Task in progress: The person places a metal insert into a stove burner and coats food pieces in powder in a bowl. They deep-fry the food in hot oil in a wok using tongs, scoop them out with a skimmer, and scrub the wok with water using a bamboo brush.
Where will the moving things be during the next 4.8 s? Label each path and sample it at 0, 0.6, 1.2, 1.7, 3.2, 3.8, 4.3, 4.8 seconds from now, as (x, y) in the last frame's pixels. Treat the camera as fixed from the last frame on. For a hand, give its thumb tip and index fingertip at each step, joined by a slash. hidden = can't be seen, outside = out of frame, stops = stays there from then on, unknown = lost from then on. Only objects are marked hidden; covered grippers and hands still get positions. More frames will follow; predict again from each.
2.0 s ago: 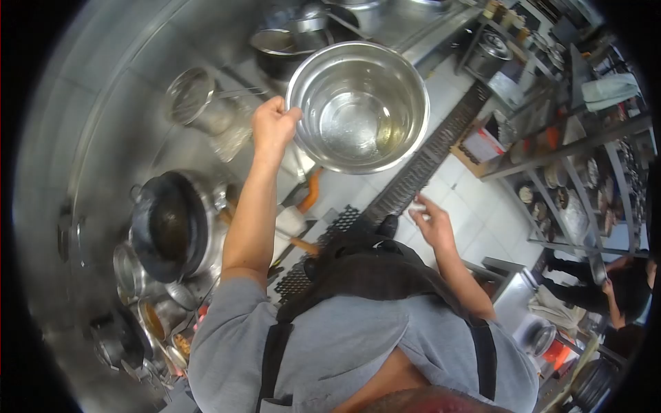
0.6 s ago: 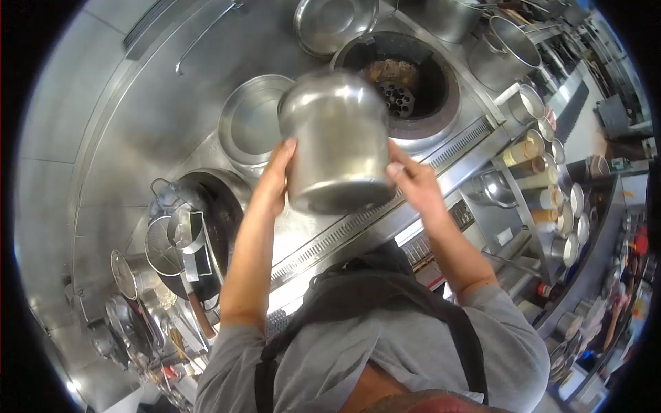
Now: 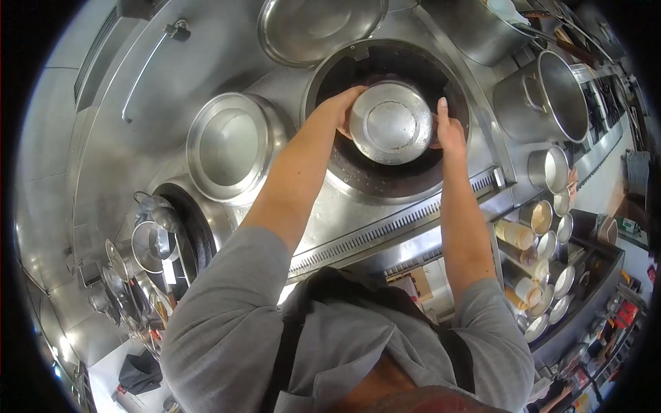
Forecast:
stainless steel pot insert: (390, 124) (393, 116) (375, 124) (394, 118) (301, 201) hidden hidden hidden
steel ladle with wooden handle: (179, 323) (179, 323) (179, 323) (179, 323) (179, 323) (179, 323) (182, 307) (166, 320)
left hand: (371, 86)/(374, 103) (359, 75)/(350, 86) (301, 162)/(300, 149) (382, 96)/(371, 107) (252, 338)/(252, 331) (210, 381)/(209, 380) (264, 388)/(268, 387) (210, 388)/(211, 388)
right hand: (440, 99)/(434, 116) (420, 99)/(428, 109) (386, 153)/(387, 157) (406, 95)/(422, 108) (222, 195)/(224, 187) (201, 373)/(207, 369) (183, 347)/(186, 344) (176, 351)/(178, 351)

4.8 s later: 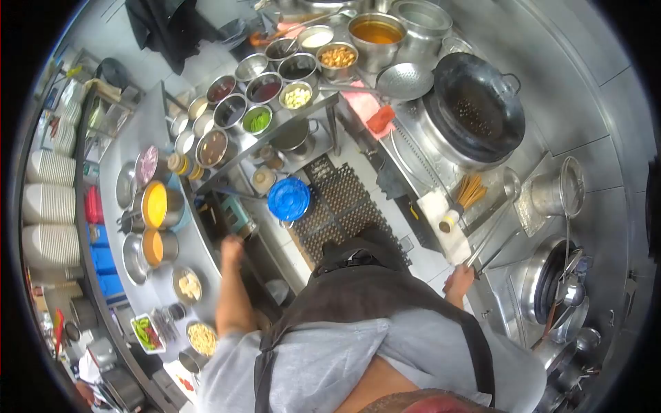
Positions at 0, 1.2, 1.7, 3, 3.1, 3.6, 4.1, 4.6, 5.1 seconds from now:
steel ladle with wooden handle: (491, 232) (425, 9) (413, 11) (425, 15) (421, 16) (427, 25) (431, 34) (432, 14) (433, 11)
steel pot of amber oil: (376, 39) (379, 36) (392, 38) (375, 32) (372, 30) (367, 32) (366, 32) stops
left hand: (240, 238)/(241, 238) (349, 29)/(346, 29) (363, 32)/(358, 31) (347, 19)/(346, 21) (343, 18)/(342, 20) (341, 25)/(340, 26) (343, 28)/(343, 28) (337, 25)/(336, 26) (313, 40)/(311, 40)
right hand: (460, 262)/(460, 265) (420, 17)/(426, 17) (411, 8)/(413, 11) (416, 17)/(421, 20) (415, 17)/(416, 19) (421, 23)/(424, 28) (423, 49)/(436, 44) (424, 24)/(433, 20) (429, 5)/(428, 6)

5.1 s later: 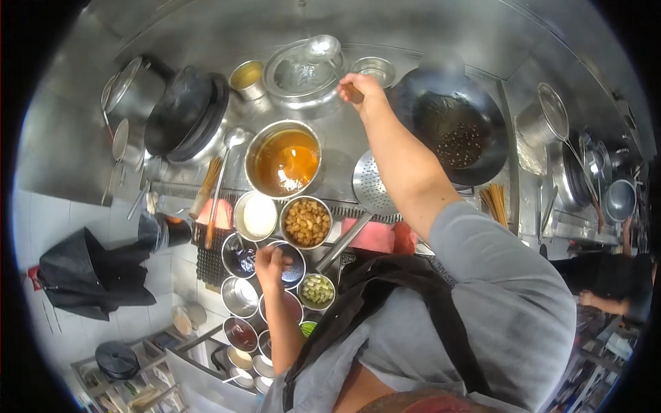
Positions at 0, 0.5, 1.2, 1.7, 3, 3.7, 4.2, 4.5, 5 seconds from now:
steel ladle with wooden handle: (337, 70) (484, 70) (521, 204) (512, 222) (512, 222) (512, 222) (512, 222) hidden hidden
metal tongs: hidden (546, 209) (546, 209) (546, 209) (548, 207) (547, 216) (520, 236) (469, 297) (444, 354)
left hand: (279, 247)/(274, 245) (324, 253)/(318, 249) (459, 275)/(454, 265) (420, 276)/(415, 273) (423, 316)/(417, 313) (454, 296)/(450, 291) (442, 321)/(437, 322) (450, 361)/(445, 358) (461, 409)/(455, 408)
right hand: (342, 77)/(342, 79) (493, 93)/(494, 96) (523, 253)/(528, 241) (498, 293)/(494, 303) (541, 223)/(555, 220) (550, 235)/(557, 230) (531, 258)/(531, 243) (498, 301)/(492, 291) (466, 355)/(459, 346)

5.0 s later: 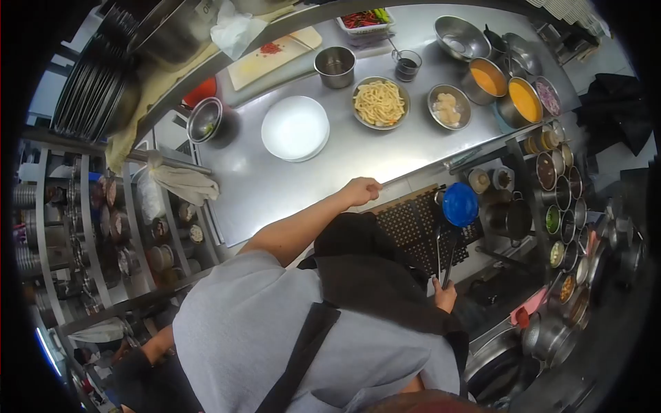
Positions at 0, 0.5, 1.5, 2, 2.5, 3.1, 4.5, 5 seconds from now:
metal tongs: (445, 258) hidden hidden (408, 274) (370, 289) (332, 294) hidden (342, 289)
left hand: (374, 196)/(377, 190) (346, 184)/(350, 178) outside (314, 273)/(315, 266) (262, 314)/(262, 315) (264, 307)/(264, 307) (267, 328)/(267, 325) (271, 305)/(272, 303)
right hand: (436, 278)/(447, 281) (428, 283)/(437, 286) (425, 297)/(439, 292) (408, 296)/(423, 291) (374, 304)/(389, 302) (342, 310)/(357, 304) (342, 292)/(351, 288) (350, 304)/(364, 297)

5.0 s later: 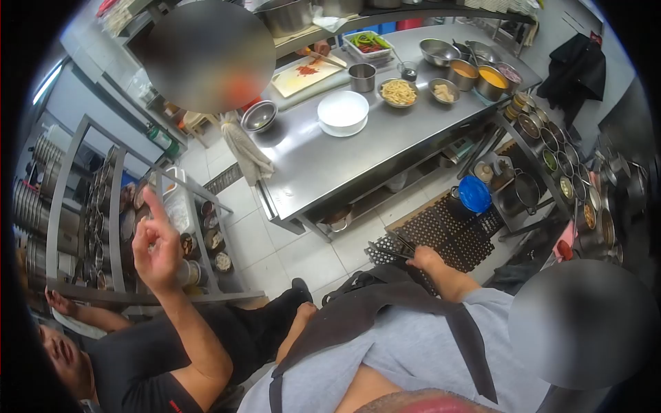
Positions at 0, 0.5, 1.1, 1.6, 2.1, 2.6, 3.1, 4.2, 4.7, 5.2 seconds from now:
metal tongs: (398, 248) (425, 271) (392, 249) (404, 262) (405, 264) (399, 257) (410, 257) (407, 255) (403, 259) (406, 255)
left hand: (316, 305)/(317, 305) (315, 293)/(315, 294) (312, 306)/(312, 307) (310, 302)/(310, 304) (307, 298)/(307, 299) (300, 320)/(300, 319) (282, 307)/(280, 307) (310, 312)/(313, 308) (314, 314)/(315, 310) (301, 315)/(299, 317)
right hand: (408, 260)/(419, 254) (436, 283)/(445, 279) (407, 259)/(418, 254) (417, 269)/(427, 264) (418, 272)/(429, 267) (413, 266)/(423, 261) (418, 263)/(428, 257) stops

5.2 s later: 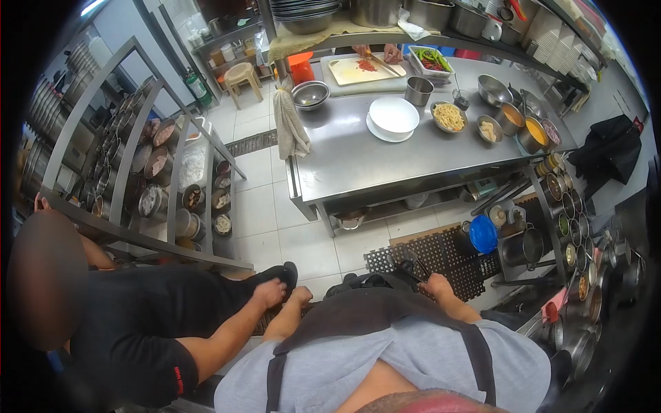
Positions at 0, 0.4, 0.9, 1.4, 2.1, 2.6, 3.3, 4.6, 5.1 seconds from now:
metal tongs: (412, 271) (413, 261) (440, 249) (498, 233) (523, 176) (525, 213) (554, 377) (559, 296) (551, 383)
small steel bowl of powder and food pieces: (490, 130) (490, 130) (490, 130) (490, 130) (494, 137) (520, 186) (538, 256) (551, 254) (543, 258)
pale coated food piece: hidden hidden hidden hidden hidden (517, 190) (567, 362) (561, 362) (561, 362)
pale coated food piece: hidden hidden hidden hidden hidden hidden hidden (568, 267) (561, 368)
left hand: (291, 300)/(288, 301) (312, 297)/(311, 300) (331, 277)/(329, 278) (442, 207)/(442, 206) (485, 137)/(484, 137) (510, 184)/(507, 181) (531, 247)/(533, 246) (544, 243)/(545, 242) (537, 248)/(537, 245)
right hand: (419, 283)/(431, 282) (421, 274)/(432, 272) (446, 266)/(456, 264) (501, 251)/(505, 253) (529, 197)/(536, 196) (527, 232)/(532, 234) (544, 387)/(545, 394) (550, 316)/(556, 320) (542, 388)/(539, 396)

